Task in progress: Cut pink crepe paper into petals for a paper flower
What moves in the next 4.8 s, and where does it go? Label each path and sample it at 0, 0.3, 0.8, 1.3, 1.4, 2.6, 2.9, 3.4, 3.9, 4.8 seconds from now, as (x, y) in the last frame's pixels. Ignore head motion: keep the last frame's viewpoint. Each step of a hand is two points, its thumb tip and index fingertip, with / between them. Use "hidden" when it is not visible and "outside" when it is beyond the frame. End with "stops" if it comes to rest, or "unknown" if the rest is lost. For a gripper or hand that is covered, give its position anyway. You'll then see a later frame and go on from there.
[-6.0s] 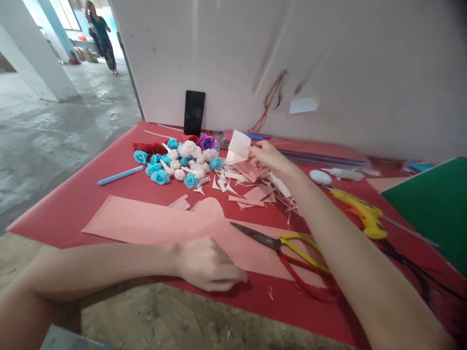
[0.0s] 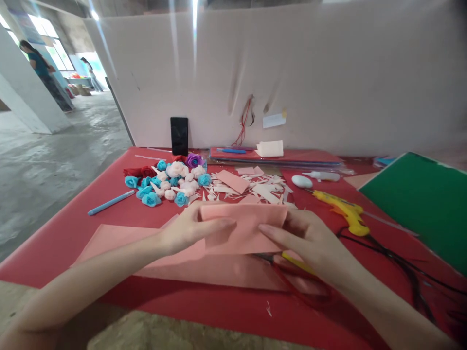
folded pink crepe paper piece: (243, 228) (247, 224) (255, 230) (250, 232) (250, 232) (257, 226) (259, 203) (279, 243) (281, 242) (255, 223)
left hand: (233, 221)/(228, 230) (226, 222)/(240, 225) (228, 222)/(246, 219) (221, 220)/(228, 239) (221, 220)/(227, 239) (236, 221)/(220, 232) (229, 214)/(219, 225) (252, 261)/(236, 270) (256, 250)/(255, 255) (251, 233)/(255, 263)
right hand: (253, 227)/(249, 225) (260, 229)/(250, 222) (276, 225)/(265, 219) (282, 237)/(281, 249) (282, 237)/(281, 250) (284, 229)/(286, 235) (298, 204)/(266, 192) (244, 230)/(219, 216) unknown

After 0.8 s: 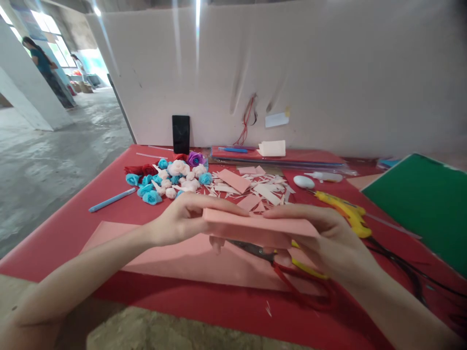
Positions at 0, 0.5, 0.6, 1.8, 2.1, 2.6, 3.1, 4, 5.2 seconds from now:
folded pink crepe paper piece: (257, 229) (252, 231) (252, 231) (259, 225) (261, 202) (281, 243) (283, 242) (257, 222) (256, 249)
left hand: (230, 220)/(247, 218) (222, 219)/(230, 238) (223, 219)/(229, 238) (238, 220)/(222, 231) (231, 213)/(220, 224) (253, 261)/(237, 269) (258, 250)/(256, 255) (253, 232)/(256, 262) (233, 236)/(252, 236)
right hand: (278, 225)/(268, 219) (284, 237)/(284, 249) (284, 237)/(283, 250) (287, 229)/(289, 235) (301, 204)/(268, 191) (245, 229)/(220, 215) unknown

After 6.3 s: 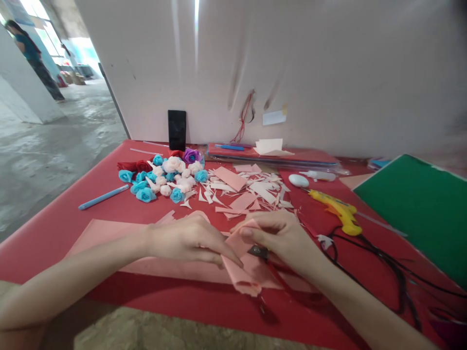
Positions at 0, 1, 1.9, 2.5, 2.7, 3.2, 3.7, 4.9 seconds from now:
folded pink crepe paper piece: (242, 255) (228, 231) (239, 241) (237, 252) (236, 250) (233, 242) (232, 237) (235, 223)
left hand: (231, 263)/(240, 267) (236, 240)/(232, 244) (241, 246)/(221, 247) (242, 257)/(243, 253) (240, 252)/(239, 248) (235, 232)/(224, 243) (238, 239)/(239, 217) (233, 223)/(233, 221)
right hand: (236, 230)/(233, 241) (251, 227)/(229, 239) (255, 241)/(237, 240) (268, 256)/(244, 244) (265, 250)/(243, 244) (251, 235)/(239, 243) (241, 225)/(237, 240) (233, 225)/(237, 217)

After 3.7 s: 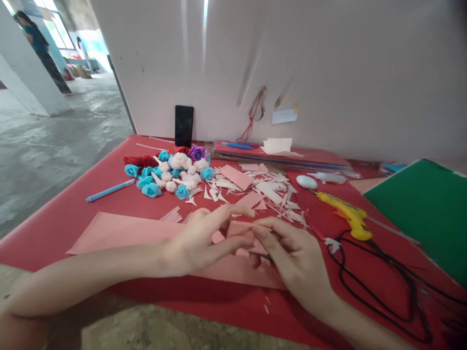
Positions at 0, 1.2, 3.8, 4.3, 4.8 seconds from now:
folded pink crepe paper piece: (241, 236) (243, 222) (255, 188) (255, 184) (253, 182)
scissors with red and yellow handles: (269, 258) (269, 258) hidden (270, 225) (269, 223)
left hand: (247, 238)/(248, 216) (242, 222)/(241, 220) (262, 192)/(260, 185) (264, 190)/(256, 180) (263, 185)/(250, 185)
right hand: (252, 224)/(246, 239) (242, 224)/(245, 216) unknown

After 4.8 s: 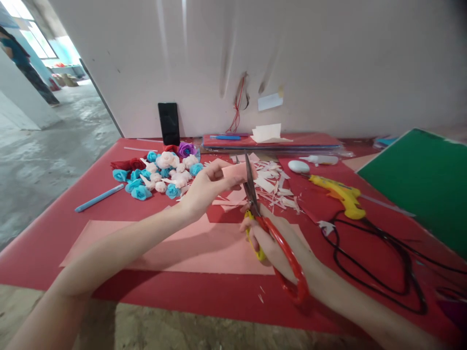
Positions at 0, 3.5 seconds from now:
folded pink crepe paper piece: (235, 174) (242, 188)
scissors with red and yellow handles: (256, 214) (266, 201)
left hand: (244, 176)/(232, 178) (251, 188)/(243, 205)
right hand: (244, 220)/(243, 231) (248, 206)/(249, 218)

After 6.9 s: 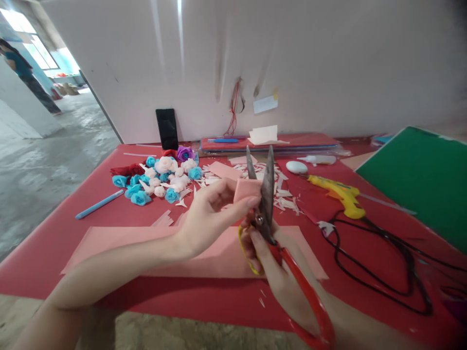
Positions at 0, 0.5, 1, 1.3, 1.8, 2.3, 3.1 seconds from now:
folded pink crepe paper piece: (247, 193) (241, 192) (228, 184) (238, 193) (259, 221) (260, 211) (255, 220)
scissors with red and yellow handles: hidden hidden hidden (295, 202) (324, 191) (346, 186) (327, 200)
left hand: (257, 197)/(247, 205) (248, 196)/(225, 212) (236, 189)/(223, 204) (249, 198)/(222, 210) (256, 197)/(254, 238) (261, 215)/(251, 222) (263, 228)/(250, 246)

